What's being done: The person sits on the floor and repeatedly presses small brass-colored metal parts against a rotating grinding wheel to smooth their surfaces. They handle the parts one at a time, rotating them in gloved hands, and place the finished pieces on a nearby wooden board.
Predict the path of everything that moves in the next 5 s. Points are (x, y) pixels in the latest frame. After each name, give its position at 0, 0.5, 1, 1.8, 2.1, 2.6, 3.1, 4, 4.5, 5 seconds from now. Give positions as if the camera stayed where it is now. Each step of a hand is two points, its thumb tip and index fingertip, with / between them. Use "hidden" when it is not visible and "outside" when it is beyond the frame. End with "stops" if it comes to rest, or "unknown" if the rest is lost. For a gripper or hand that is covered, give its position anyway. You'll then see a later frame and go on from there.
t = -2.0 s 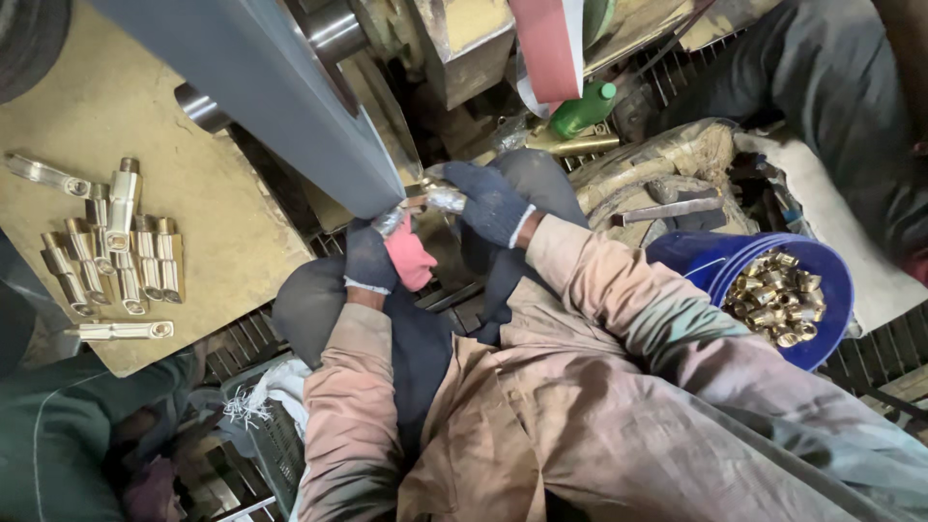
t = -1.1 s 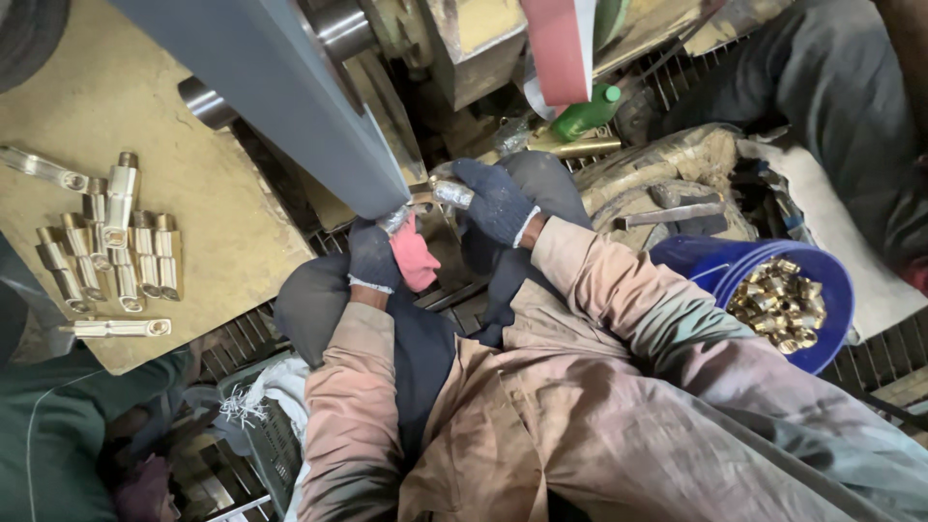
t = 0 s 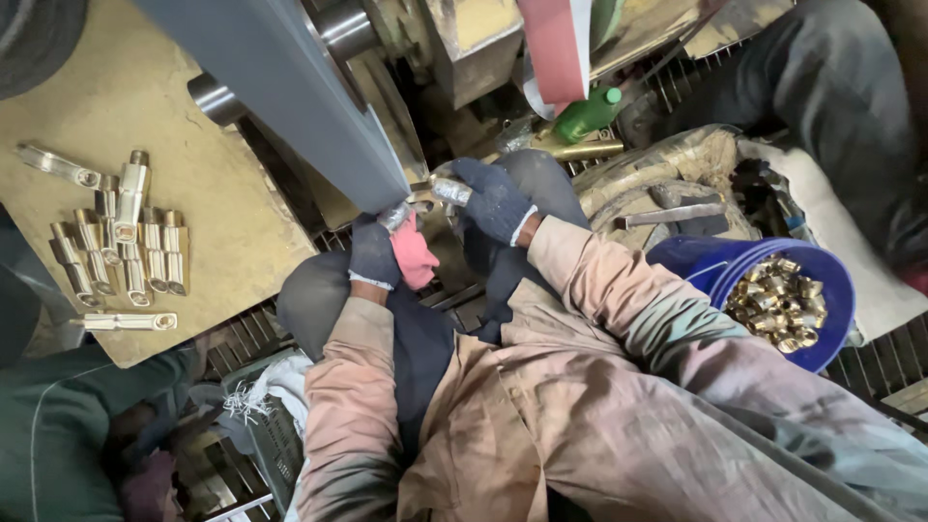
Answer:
brass faucet body: (419, 196) (472, 272) (473, 294) (411, 207) (409, 202) (418, 225) (412, 227) (414, 234) (426, 299) (274, 378)
pink cloth: (413, 252) (426, 315) (428, 338) (392, 282) (397, 276) (399, 282) (402, 273) (403, 278) (412, 324) (294, 413)
left hand: (388, 206)/(410, 198) (421, 292)/(428, 261) (423, 312)/(426, 281) (373, 231)/(385, 222) (369, 224)/(381, 219) (378, 234)/(390, 227) (393, 233)/(396, 220) (391, 229)/(397, 215) (421, 312)/(404, 296) (263, 396)/(240, 389)
right hand: (438, 187)/(438, 172) (504, 294)/(485, 248) (510, 318)/(486, 268) (434, 207)/(423, 187) (427, 193)/(418, 180) (444, 241)/(444, 227) (421, 268)/(423, 238) (429, 272)/(420, 250) (445, 313)/(424, 284) (462, 276)/(445, 253)

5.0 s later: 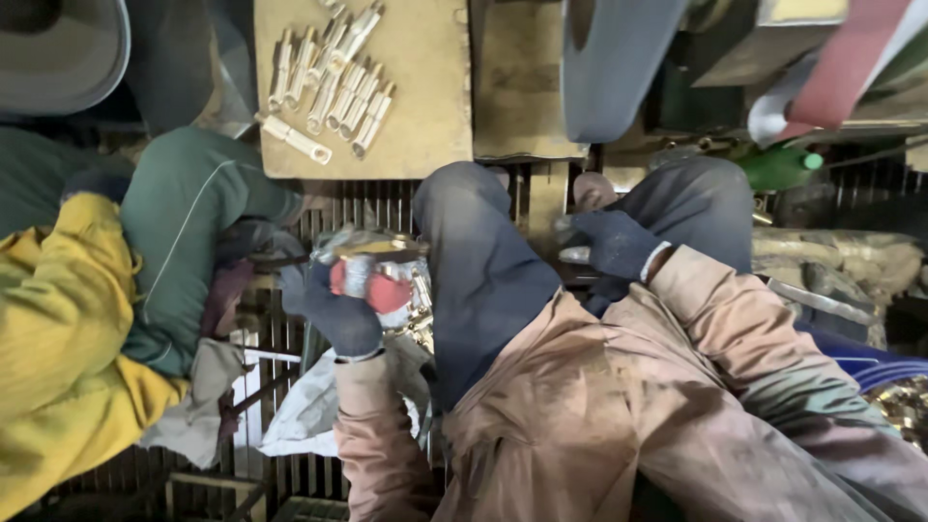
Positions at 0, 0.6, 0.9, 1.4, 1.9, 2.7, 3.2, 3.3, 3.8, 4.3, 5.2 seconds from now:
brass faucet body: (377, 249) (413, 340) (430, 341) hidden hidden hidden hidden hidden hidden hidden hidden
brass faucet body: (373, 120) (373, 120) (373, 120) (373, 120) (373, 120) (373, 120) (383, 101) (385, 100) (399, 116) (371, 136) (569, 233)
pink cloth: (377, 287) (420, 368) (414, 357) (404, 339) (424, 272) (374, 134) (383, 129) (385, 128) (394, 124) (391, 191) (528, 280)
left hand: (361, 259)/(348, 243) (409, 339)/(403, 344) (433, 352)/(426, 358) (402, 318)/(385, 315) (450, 273)/(430, 247) (386, 134)/(375, 115) (380, 109)/(381, 101) (378, 106)/(380, 98) (392, 115)/(394, 104) (378, 159)/(365, 132) (530, 251)/(534, 231)
right hand: (566, 256)/(560, 229) (581, 253)/(573, 231) (584, 250)/(575, 226) (582, 247)/(576, 225) (572, 242)/(574, 229) (558, 241)/(558, 227) (560, 245)/(560, 233) (560, 245)/(561, 234) (564, 242)/(568, 233) (562, 240)/(560, 227) (595, 259)/(587, 223)

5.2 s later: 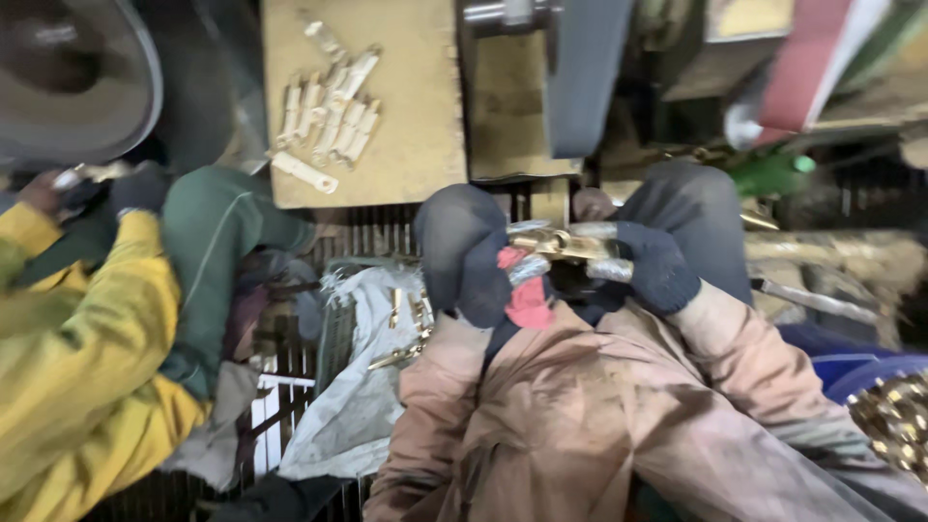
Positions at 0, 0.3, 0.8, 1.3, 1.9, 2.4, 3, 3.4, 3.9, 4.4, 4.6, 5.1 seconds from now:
brass faucet body: (560, 245) (571, 245) (579, 186) (567, 179) (566, 177) (564, 182) (565, 183) (559, 183) (551, 223) (539, 182) (536, 183) (524, 185)
pink cloth: (525, 293) (519, 309) (516, 247) (517, 235) (517, 233) (516, 236) (526, 234) (528, 235) (500, 272) (500, 234) (503, 236) (510, 239)
left hand: (525, 265)/(528, 246) (509, 239)/(502, 224) (537, 205)/(537, 188) (530, 194)/(528, 194) (532, 189)/(532, 182) (526, 193)/(525, 185) (536, 179)/(540, 175) (542, 188)/(551, 182) (513, 226)/(522, 218) (501, 179)/(515, 171) (498, 175)/(514, 176) (515, 193)/(513, 179)
right hand: (592, 271)/(583, 235) (608, 250)/(596, 222) (618, 188)/(604, 169) (601, 168)/(594, 158) (602, 156)/(594, 156) (604, 174)/(597, 158) (597, 179)/(603, 167) (577, 183)/(595, 183) (589, 235)/(592, 203) (578, 182)/(573, 172) (579, 178)/(570, 169) (564, 162)/(552, 166)

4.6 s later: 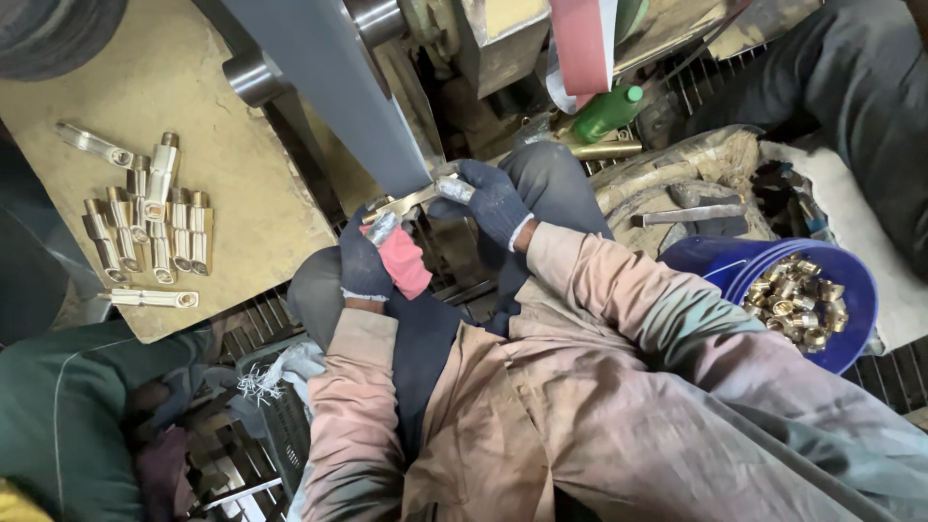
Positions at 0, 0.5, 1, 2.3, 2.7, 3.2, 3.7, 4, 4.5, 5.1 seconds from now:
brass faucet body: (410, 202) (399, 208) (402, 209) (466, 254) (424, 197) (423, 193) (424, 195) (422, 197) (407, 241) (390, 213)
pink cloth: (403, 262) (411, 264) (416, 268) (430, 314) (398, 262) (402, 252) (418, 245) (422, 248) (383, 300) (385, 273)
left hand: (372, 206)/(388, 201) (395, 218)/(387, 205) (404, 224)/(389, 216) (427, 284)/(417, 262) (389, 222)/(384, 209) (371, 206)/(382, 200) (404, 198)/(414, 191) (413, 205)/(422, 195) (371, 259)/(369, 239) (341, 230)/(326, 220)
right hand: (447, 183)/(436, 176) (428, 171)/(418, 178) (418, 176)/(406, 190) (495, 238)/(489, 231) (450, 195)/(436, 175) (441, 194)/(429, 171) (432, 206)/(445, 170) (430, 210)/(447, 182) (446, 245)/(432, 215) (421, 195)/(408, 197)

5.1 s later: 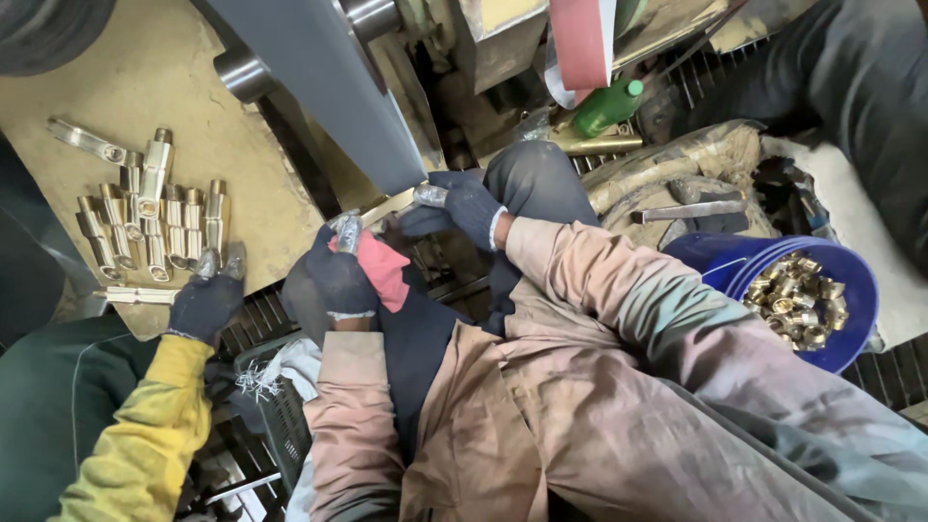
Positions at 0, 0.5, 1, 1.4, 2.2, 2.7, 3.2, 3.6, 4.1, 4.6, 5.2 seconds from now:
brass faucet body: (387, 209) (386, 207) (403, 239) (451, 269) (422, 201) (417, 191) (423, 199) (461, 266) (449, 195) (440, 189) (439, 189)
pink cloth: (383, 270) (400, 268) (421, 307) (429, 337) (405, 278) (406, 259) (407, 267) (425, 315) (420, 258) (422, 245) (427, 244)
left hand: (338, 226)/(323, 216) (373, 222)/(364, 222) (395, 276)/(385, 262) (419, 311)/(401, 283) (396, 231)/(390, 216) (390, 215)/(392, 209) (397, 234)/(396, 217) (409, 285)/(412, 265) (415, 206)/(423, 200) (404, 192)/(414, 190) (407, 191)/(420, 187)
right hand: (419, 191)/(406, 193) (403, 204)/(390, 199) (435, 206)/(415, 204) (498, 269)/(469, 230) (446, 203)/(430, 179) (441, 178)/(435, 169) (448, 196)/(435, 177) (490, 288)/(466, 243) (470, 211)/(465, 177) (455, 192)/(452, 165) (462, 190)/(461, 162)

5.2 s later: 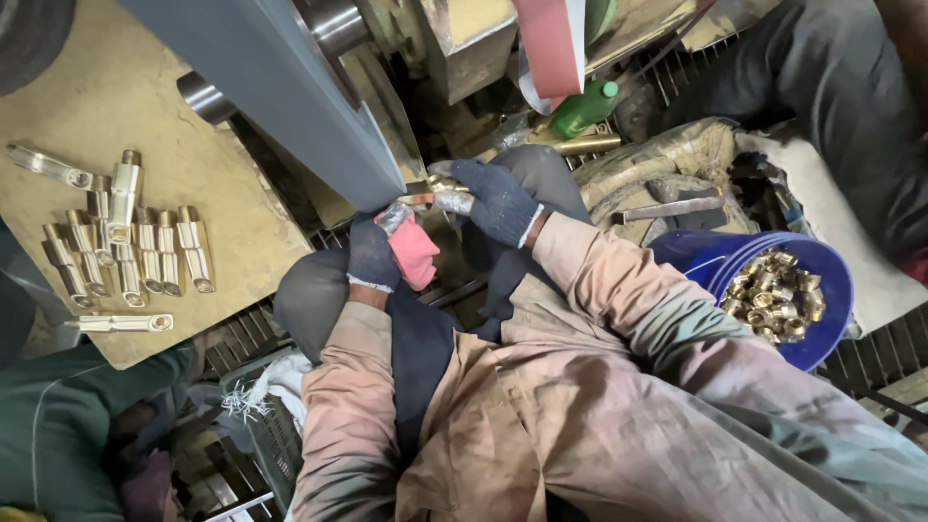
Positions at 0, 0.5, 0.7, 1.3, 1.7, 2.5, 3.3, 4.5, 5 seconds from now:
brass faucet body: (420, 197) (413, 193) (421, 194) (422, 193) (409, 200) (415, 194) (472, 286) (405, 199) (412, 217)
pink cloth: (412, 252) (407, 252) (416, 251) (417, 251) (405, 254) (409, 251) (426, 324) (395, 273) (400, 274)
left hand: (389, 200)/(402, 196) (378, 200)/(392, 195) (383, 197)/(399, 193) (380, 197)/(398, 195) (374, 200)/(391, 198) (387, 201)/(397, 198) (414, 292)/(422, 274) (355, 218)/(372, 216) (370, 226)/(378, 217)
right hand: (443, 198)/(441, 170) (430, 192)/(427, 168) (444, 192)/(443, 167) (444, 188)/(443, 169) (423, 191)/(427, 179) (431, 187)/(433, 172) (506, 314)/(486, 261) (424, 189)/(412, 173) (437, 224)/(436, 213)

